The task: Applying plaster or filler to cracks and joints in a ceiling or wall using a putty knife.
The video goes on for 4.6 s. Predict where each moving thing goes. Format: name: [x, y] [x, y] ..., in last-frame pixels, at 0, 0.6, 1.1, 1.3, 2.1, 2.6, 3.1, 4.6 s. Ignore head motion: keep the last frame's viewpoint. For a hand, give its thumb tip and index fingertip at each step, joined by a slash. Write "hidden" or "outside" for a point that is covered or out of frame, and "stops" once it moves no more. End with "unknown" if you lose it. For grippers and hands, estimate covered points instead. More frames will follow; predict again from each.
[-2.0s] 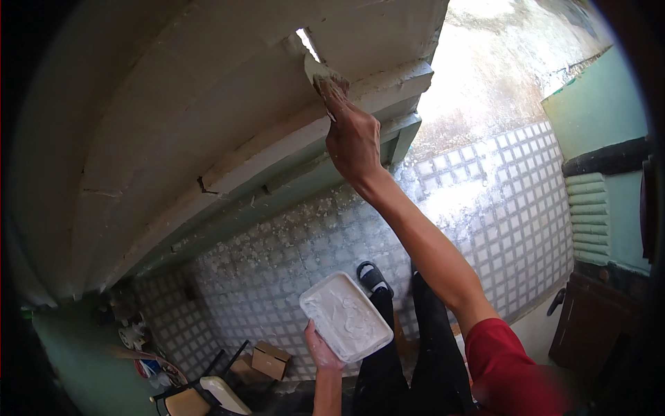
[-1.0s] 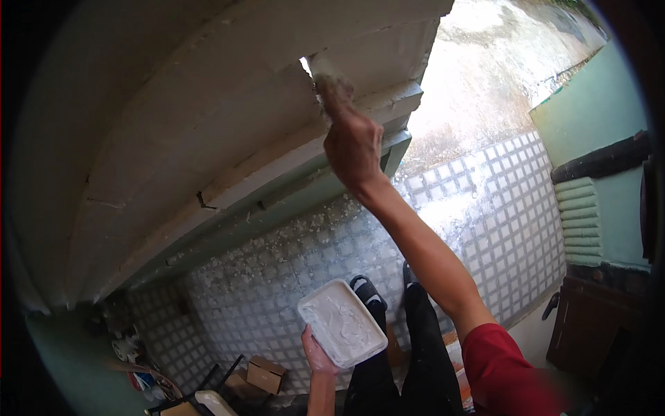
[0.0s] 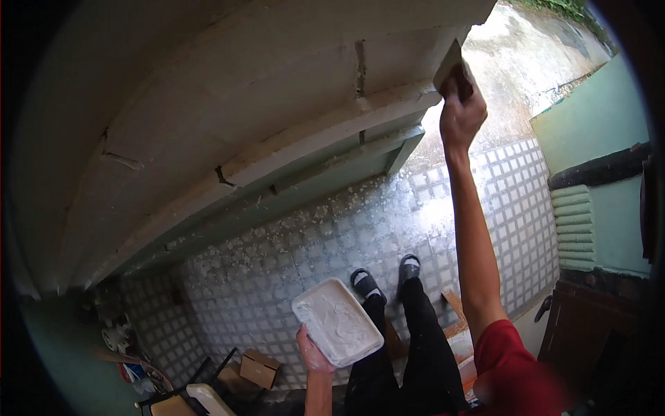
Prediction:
putty knife with red handle: [452, 69] [415, 71] [378, 122] [381, 154] [332, 102] [326, 110] [344, 97] [356, 86]
white tray of plaster: [338, 322] [342, 323] [345, 324] [342, 322] [268, 331] [294, 339] [286, 349] [289, 348]
right hand: [451, 85]/[453, 60] [405, 87]/[411, 61] [381, 129]/[378, 120] [402, 146]/[394, 146] [342, 89]/[331, 95] [337, 101]/[324, 105] [339, 115]/[341, 93] [348, 108]/[354, 92]

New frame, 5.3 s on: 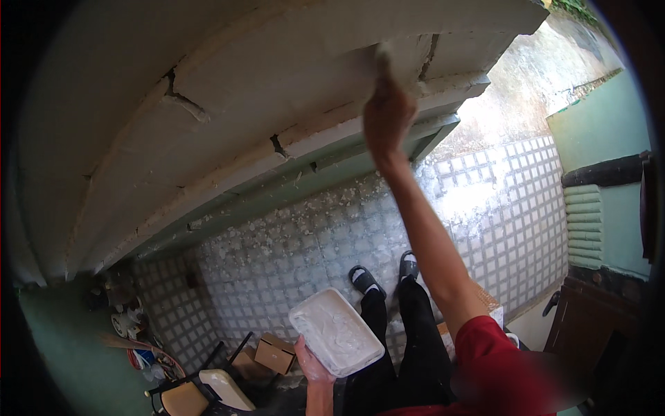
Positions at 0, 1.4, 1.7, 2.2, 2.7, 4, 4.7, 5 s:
putty knife with red handle: [383, 64] [371, 65] [341, 68] [357, 66] [383, 109] [404, 82] [378, 68] [308, 103]
white tray of plaster: [337, 332] [336, 341] [327, 346] [324, 344] [325, 344] [317, 343] stops
left hand: [299, 336]/[315, 316] [297, 345]/[313, 325] [290, 349]/[307, 331] [289, 347]/[305, 329] [287, 348]/[304, 328] [275, 347]/[293, 327] stops
right hand: [382, 83]/[379, 57] [358, 89]/[349, 62] [329, 95]/[309, 77] [347, 102]/[328, 85] [380, 116]/[371, 107] [392, 95]/[391, 84] [372, 92]/[373, 60] [334, 126]/[321, 93]

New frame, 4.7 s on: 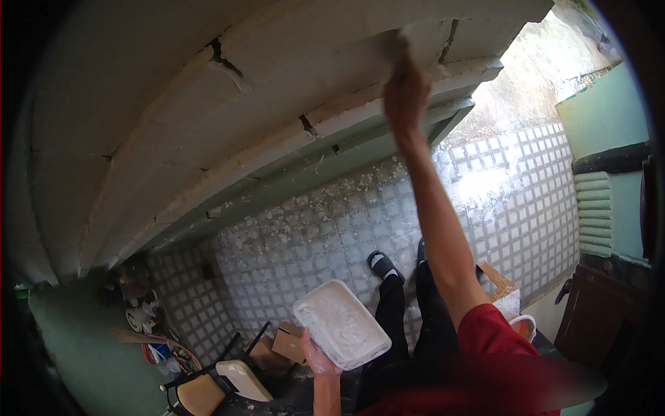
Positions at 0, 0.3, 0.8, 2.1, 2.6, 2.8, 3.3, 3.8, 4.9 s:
putty knife with red handle: [401, 52] [337, 83] [329, 91] [368, 108] [325, 89] [402, 73] [341, 100] [325, 86] [420, 180]
white tray of plaster: [342, 324] [341, 323] [343, 325] [338, 330] [332, 328] [334, 329] [332, 328] [331, 331] [354, 317]
right hand: [396, 73]/[396, 45] [363, 104]/[350, 74] [353, 104]/[343, 79] [366, 105]/[360, 102] [333, 104]/[331, 101] [389, 88]/[390, 79] [356, 115]/[351, 99] [345, 101]/[329, 78] [427, 171]/[420, 172]

